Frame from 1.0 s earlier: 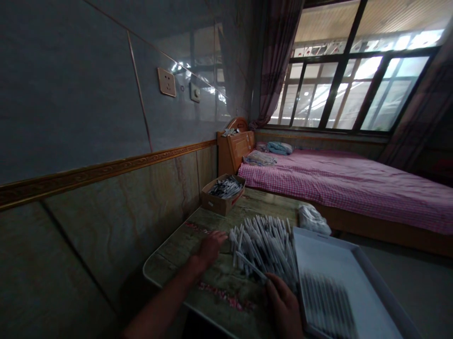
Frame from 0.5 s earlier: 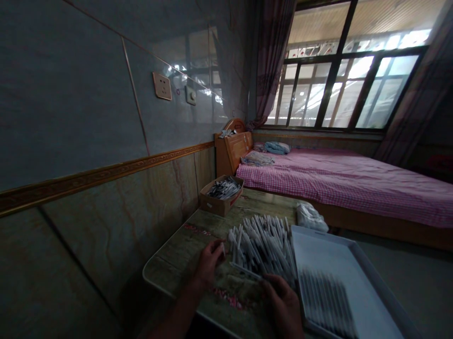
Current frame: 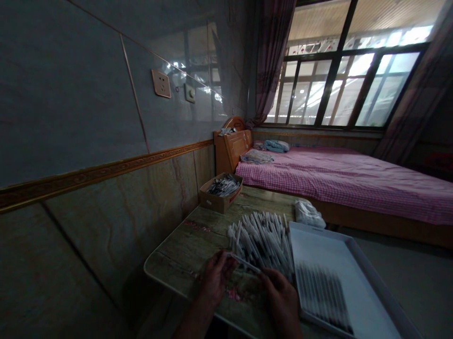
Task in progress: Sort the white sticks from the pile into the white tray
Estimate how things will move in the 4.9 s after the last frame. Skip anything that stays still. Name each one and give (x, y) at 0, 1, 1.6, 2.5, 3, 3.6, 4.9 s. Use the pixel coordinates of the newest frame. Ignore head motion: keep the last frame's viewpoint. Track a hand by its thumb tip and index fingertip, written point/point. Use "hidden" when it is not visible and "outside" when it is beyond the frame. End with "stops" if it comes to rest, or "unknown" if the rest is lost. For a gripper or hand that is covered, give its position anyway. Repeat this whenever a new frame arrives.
white pen-like stick: (245, 263) (242, 268) (238, 269) (358, 298) (347, 299) stops
left hand: (230, 252)/(225, 253) (229, 255)/(226, 255) (230, 257)/(229, 252) (238, 262)/(235, 255) (236, 261)/(235, 256) (231, 258)/(230, 255) (222, 254)/(226, 255)
right hand: (262, 273)/(260, 272) (259, 280)/(253, 278) (252, 288)/(243, 286) (370, 309)/(369, 319) (354, 302)/(355, 313) (283, 277)/(277, 276) (233, 281)/(226, 272)

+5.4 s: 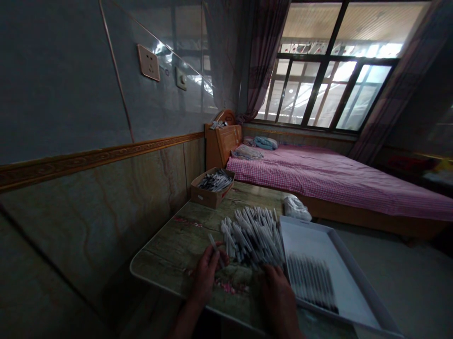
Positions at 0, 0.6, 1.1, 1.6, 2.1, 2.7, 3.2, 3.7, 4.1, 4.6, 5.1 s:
white pen-like stick: (216, 250) (215, 250) (212, 250) (217, 251) (226, 254) (228, 259) (229, 259) (230, 259) (231, 261) (239, 268) (228, 260)
left hand: (221, 249)/(221, 244) (218, 248)/(217, 242) (216, 248)/(216, 246) (221, 250)/(221, 249) (229, 258)/(231, 251) (230, 262)/(235, 255) (231, 262)/(236, 256) (232, 263)/(237, 257) (231, 264)/(238, 257) (238, 271)/(246, 268) (228, 260)/(233, 255)
right hand: (268, 278)/(259, 268) (256, 270)/(251, 270) (256, 262)/(251, 258) (261, 256)/(259, 254) (263, 253)/(262, 256) (272, 261)/(263, 255) (278, 272)/(268, 268) (281, 272)/(272, 268) (283, 273)/(274, 270) (277, 270)/(265, 265) (256, 272)/(248, 272)

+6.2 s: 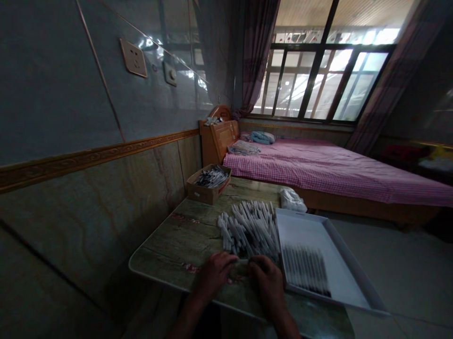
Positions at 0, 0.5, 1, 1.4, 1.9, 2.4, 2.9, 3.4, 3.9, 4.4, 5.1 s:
white pen-like stick: (239, 261) (239, 263) (244, 270) (244, 271) (244, 270) (244, 270) (244, 271) (245, 272) (255, 249) (251, 251) (240, 257)
left hand: (231, 265)/(239, 261) (232, 267)/(240, 263) (235, 270)/(242, 270) (236, 271)/(243, 270) (234, 270)/(242, 269) (235, 271)/(244, 269) (234, 271)/(243, 272) (235, 271)/(244, 270) (231, 252)/(240, 250) (229, 239)/(228, 237) (223, 247)/(220, 245)
right hand: (252, 263)/(249, 262) (252, 265)/(247, 264) (255, 270)/(249, 272) (253, 267)/(250, 278) (253, 266)/(250, 279) (252, 267)/(250, 277) (251, 268)/(249, 280) (252, 270)/(249, 279) (268, 261)/(262, 262) (266, 262)/(261, 260) (258, 267)/(254, 262)

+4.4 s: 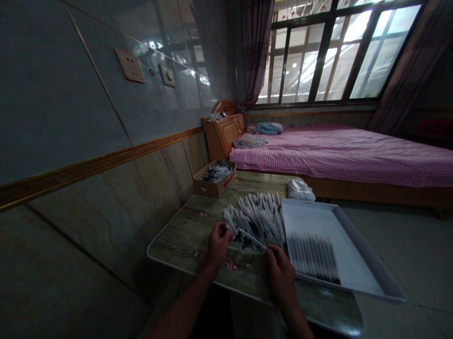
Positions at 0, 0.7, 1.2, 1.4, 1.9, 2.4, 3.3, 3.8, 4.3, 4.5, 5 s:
white pen-like stick: (253, 239) (243, 245) (239, 247) (241, 248) (237, 248) (312, 238) (338, 260) stops
left hand: (232, 229)/(232, 227) (225, 236)/(224, 234) (226, 237)/(225, 235) (228, 237)/(227, 236) (229, 237)/(228, 233) (230, 237)/(231, 232) (232, 238)/(232, 234) (228, 238)/(228, 234) stops
right hand: (268, 250)/(264, 248) (260, 255)/(258, 250) (254, 260)/(249, 253) (256, 260)/(251, 256) (251, 259)/(247, 266) (316, 255)/(313, 260) (343, 261)/(343, 258) (342, 258)/(341, 255) (268, 254)/(262, 249) (258, 242)/(257, 242) (256, 237)/(256, 239)

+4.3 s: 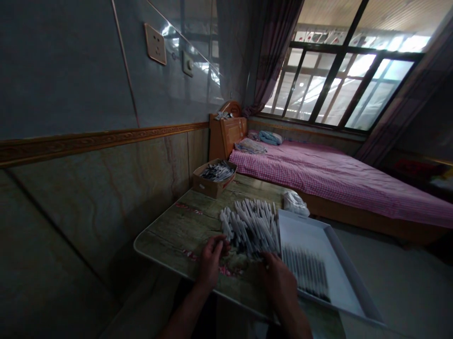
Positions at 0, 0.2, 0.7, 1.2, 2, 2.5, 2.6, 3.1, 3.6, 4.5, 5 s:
white pen-like stick: hidden hidden hidden (226, 241) (222, 241) (224, 242) (224, 243) (224, 243) (215, 239) (215, 242) (215, 238)
left hand: (224, 241)/(224, 238) (225, 241)/(225, 239) (226, 242)/(226, 241) (233, 245)/(234, 246) (225, 241)/(225, 242) (227, 240)/(227, 243) (227, 240)/(227, 243) (228, 241)/(228, 243) (219, 236)/(219, 239) (213, 233)/(214, 239) (219, 235)/(218, 240)
right hand: (264, 264)/(258, 258) (255, 250)/(253, 249) (252, 244)/(252, 246) (236, 258)/(233, 259) (253, 253)/(251, 256) (254, 252)/(253, 256) (253, 252)/(253, 256) (255, 250)/(252, 254) (251, 256)/(250, 266) (248, 287)/(248, 293) (251, 281)/(252, 288)

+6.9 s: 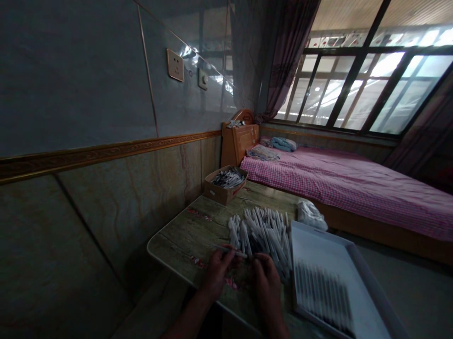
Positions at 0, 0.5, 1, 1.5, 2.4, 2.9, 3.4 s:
white pen-like stick: (234, 250) (236, 252) (235, 254) (236, 254) (237, 261) (234, 258) (235, 257)
right hand: (255, 262)/(252, 260) (252, 261)/(250, 259) (251, 261)/(249, 259) (252, 262)/(250, 259) (246, 271)/(248, 270) (246, 274)/(250, 267) (251, 265)/(247, 269)

